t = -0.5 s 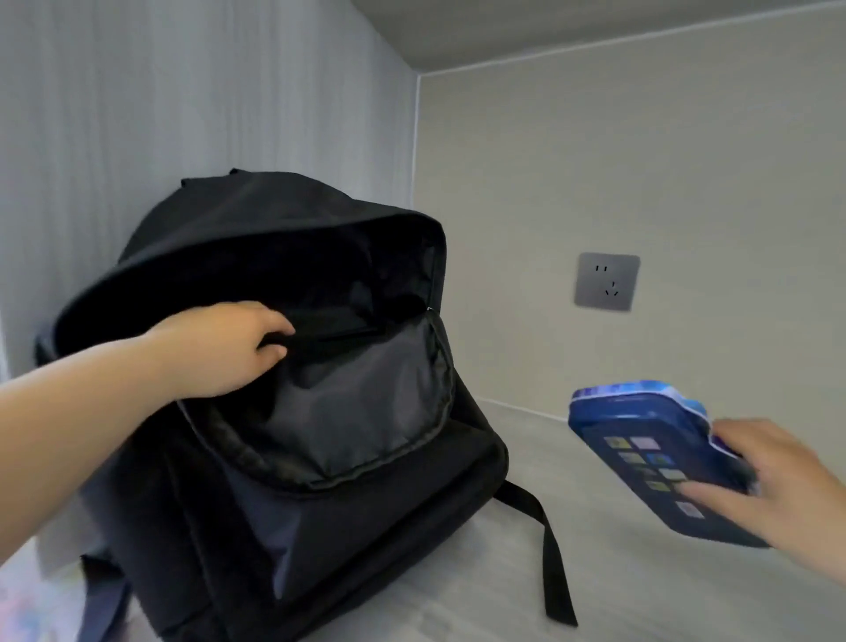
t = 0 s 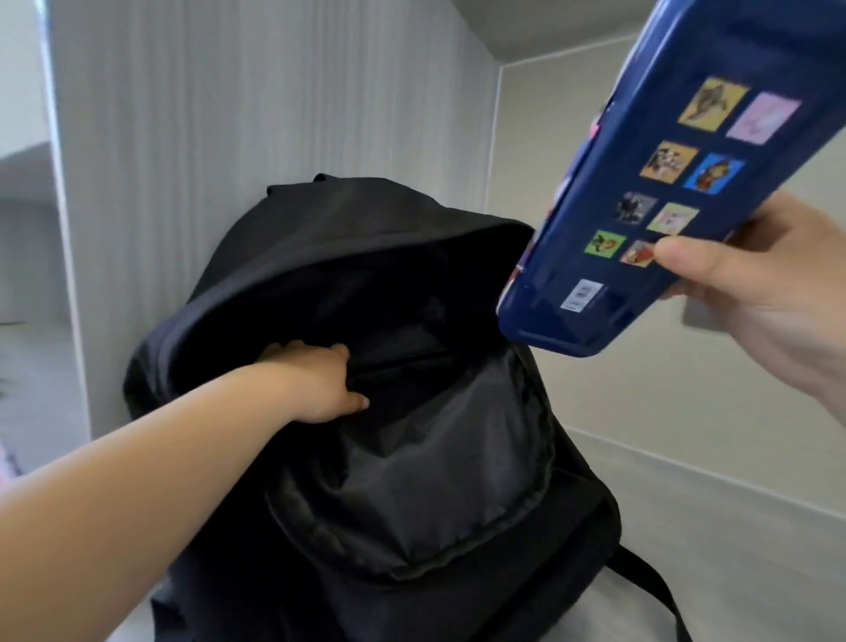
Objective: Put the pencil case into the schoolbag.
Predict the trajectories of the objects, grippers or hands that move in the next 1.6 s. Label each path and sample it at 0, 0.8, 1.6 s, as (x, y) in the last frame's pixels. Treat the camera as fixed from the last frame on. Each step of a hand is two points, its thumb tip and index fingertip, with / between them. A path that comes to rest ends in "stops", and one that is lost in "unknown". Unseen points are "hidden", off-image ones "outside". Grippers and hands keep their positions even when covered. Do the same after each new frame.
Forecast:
blue pencil case with stickers: (677, 172) (497, 207) (398, 372)
black backpack: (370, 410) (387, 381) (398, 409)
left hand: (368, 394)/(343, 352) (378, 379)/(387, 387) (390, 380)/(397, 376)
right hand: (678, 257)/(644, 195) (487, 253)/(485, 214) (416, 368)/(402, 362)

